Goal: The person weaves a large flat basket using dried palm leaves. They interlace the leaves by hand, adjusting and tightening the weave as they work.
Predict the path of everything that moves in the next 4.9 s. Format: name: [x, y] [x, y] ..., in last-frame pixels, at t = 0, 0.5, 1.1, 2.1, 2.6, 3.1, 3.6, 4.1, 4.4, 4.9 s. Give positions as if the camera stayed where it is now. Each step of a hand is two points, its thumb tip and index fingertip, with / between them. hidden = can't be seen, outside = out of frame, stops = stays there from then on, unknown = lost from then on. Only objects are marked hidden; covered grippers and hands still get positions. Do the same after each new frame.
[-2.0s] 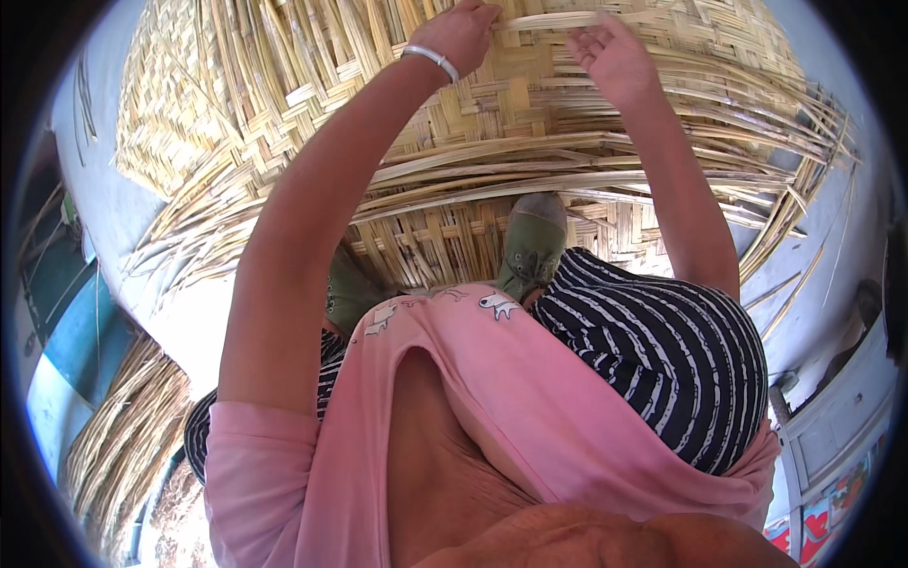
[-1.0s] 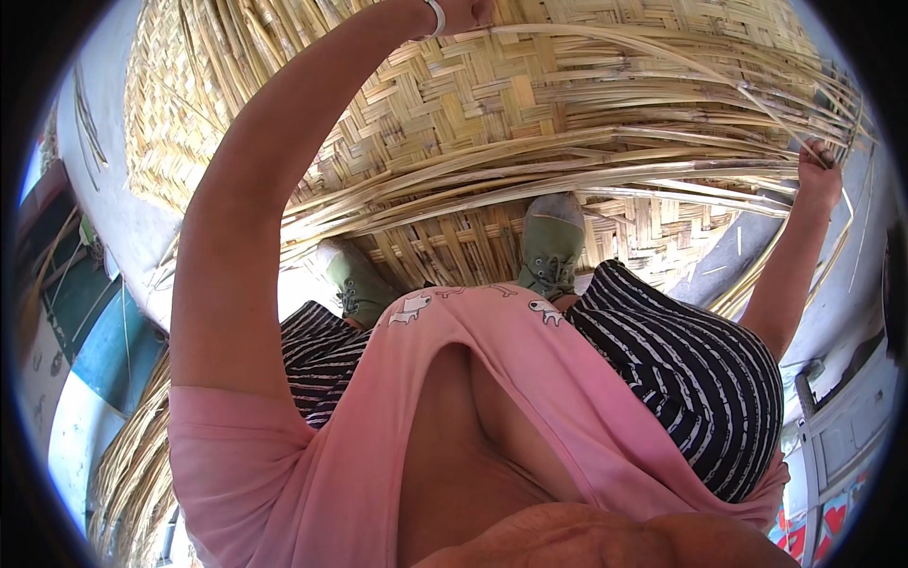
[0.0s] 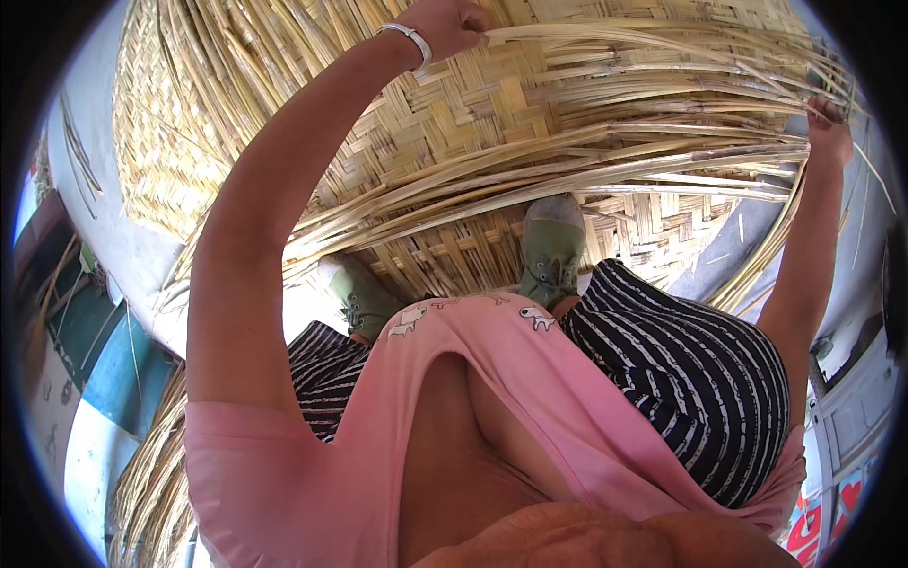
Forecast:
dried palm leaf strip: [660, 41] outside outside outside outside outside hidden hidden hidden hidden
left hand: [474, 40]/[476, 31] [472, 14]/[455, 12] [445, 20]/[433, 25] [469, 20]/[464, 10] [466, 18]/[460, 15] [466, 21]/[463, 19] [476, 56]/[455, 21] [478, 76]/[471, 40] [473, 44]/[462, 18] outside

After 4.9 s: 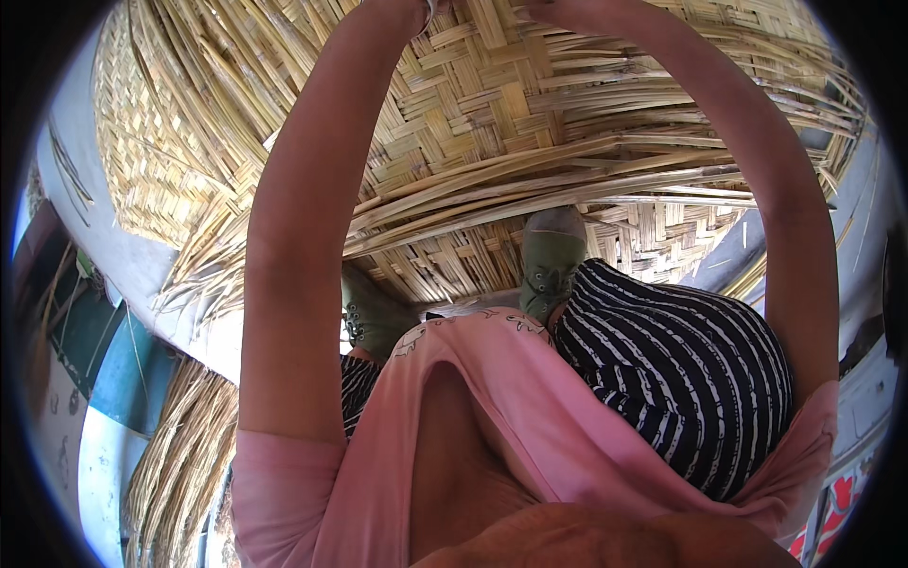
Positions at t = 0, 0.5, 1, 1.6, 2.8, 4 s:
left hand: outside outside outside [471, 56]/[466, 31] [458, 55]/[454, 19] [434, 75]/[434, 22]

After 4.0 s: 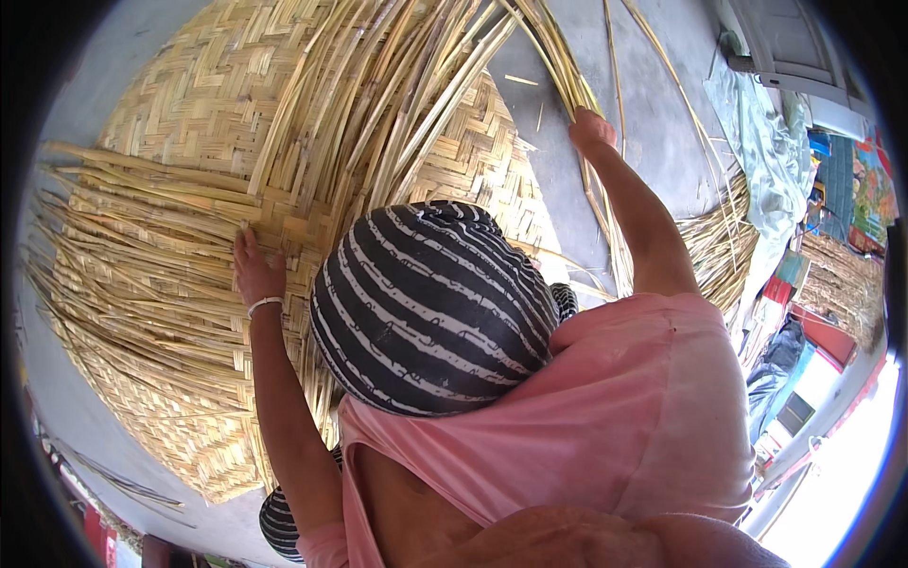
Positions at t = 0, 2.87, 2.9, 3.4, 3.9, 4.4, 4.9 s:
long dried palm leaf strip: [582, 111] [92, 318] [105, 331] [142, 460] [242, 247] [255, 152] [266, 163]
left hand: [278, 251]/[248, 228] [136, 550]/[134, 549] [144, 558]/[141, 558] outside [207, 459]/[195, 447] [246, 235]/[243, 227] [263, 239]/[256, 238]
right hand: [578, 123]/[578, 118] outside outside outside/[355, 3] [260, 112]/[262, 120] [243, 175]/[238, 178] [253, 193]/[268, 190]

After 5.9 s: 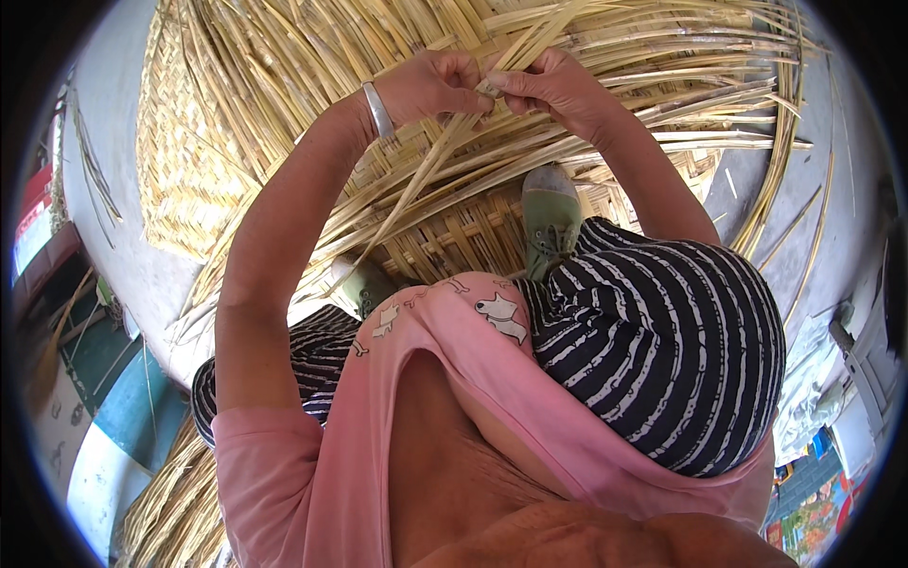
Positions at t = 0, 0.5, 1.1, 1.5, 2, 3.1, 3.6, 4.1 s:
long dried palm leaf strip: [528, 50] [529, 50] [518, 68] [530, 90] [514, 91] [514, 93] [525, 96] [533, 97]
left hand: [491, 106]/[469, 98] [469, 113]/[451, 115] [442, 144]/[425, 153] [429, 176]/[424, 174] [413, 182]/[395, 186] [415, 158]/[414, 155] [453, 125]/[450, 130] [477, 149]/[471, 152]
right hand: [491, 76]/[483, 77] [498, 64]/[500, 71] [572, 25]/[566, 38] [596, 42]/[588, 41] [624, 37]/[625, 37] [663, 31]/[668, 24] [499, 96]/[481, 105] [501, 102]/[494, 105]

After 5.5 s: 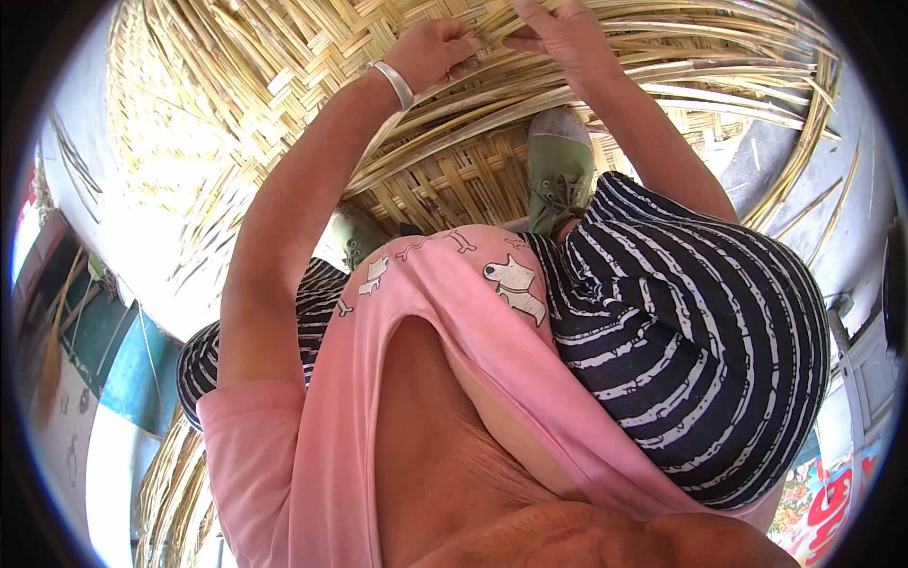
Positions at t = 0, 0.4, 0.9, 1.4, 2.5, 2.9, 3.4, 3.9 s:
long dried palm leaf strip: [525, 17] [532, 15] [517, 3] outside outside outside outside outside
left hand: [483, 38]/[484, 44] [476, 35]/[464, 36] [449, 39]/[443, 34] [457, 63]/[452, 73] outside [351, 17]/[347, 27] outside outside
right hand: [520, 2]/[515, 13] [503, 13]/[525, 36] outside outside outside outside outside outside

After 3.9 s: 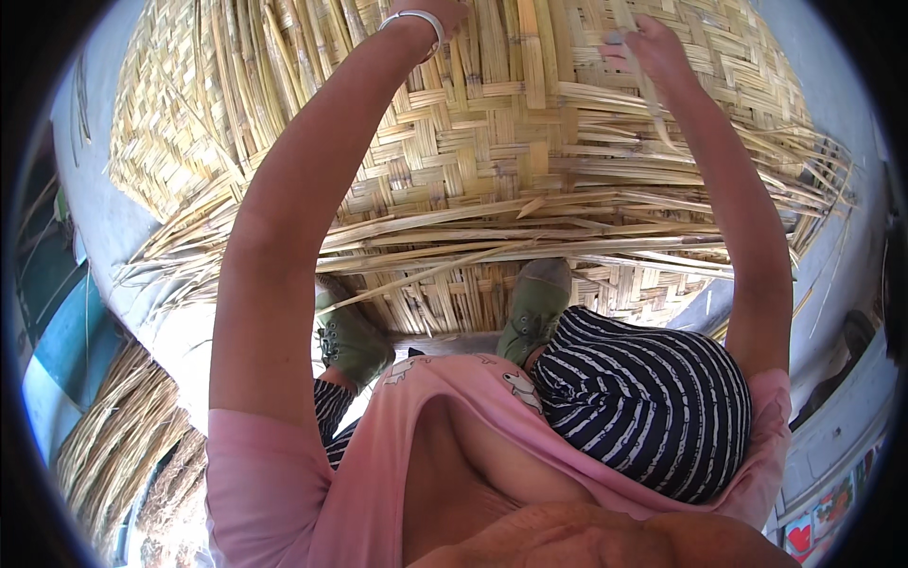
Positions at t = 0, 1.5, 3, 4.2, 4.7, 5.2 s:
long dried palm leaf strip: [621, 20] [584, 0] [555, 38] [571, 42] [518, 42] [515, 41]
left hand: [459, 9]/[438, 4] outside [401, 55]/[411, 52] [408, 62]/[407, 54] [421, 54]/[414, 50] [437, 51]/[414, 63]
right hand: [620, 31]/[612, 19] [582, 23]/[571, 20] [583, 40]/[562, 23] [608, 41]/[618, 50] [579, 41]/[586, 47] [583, 40]/[594, 44]

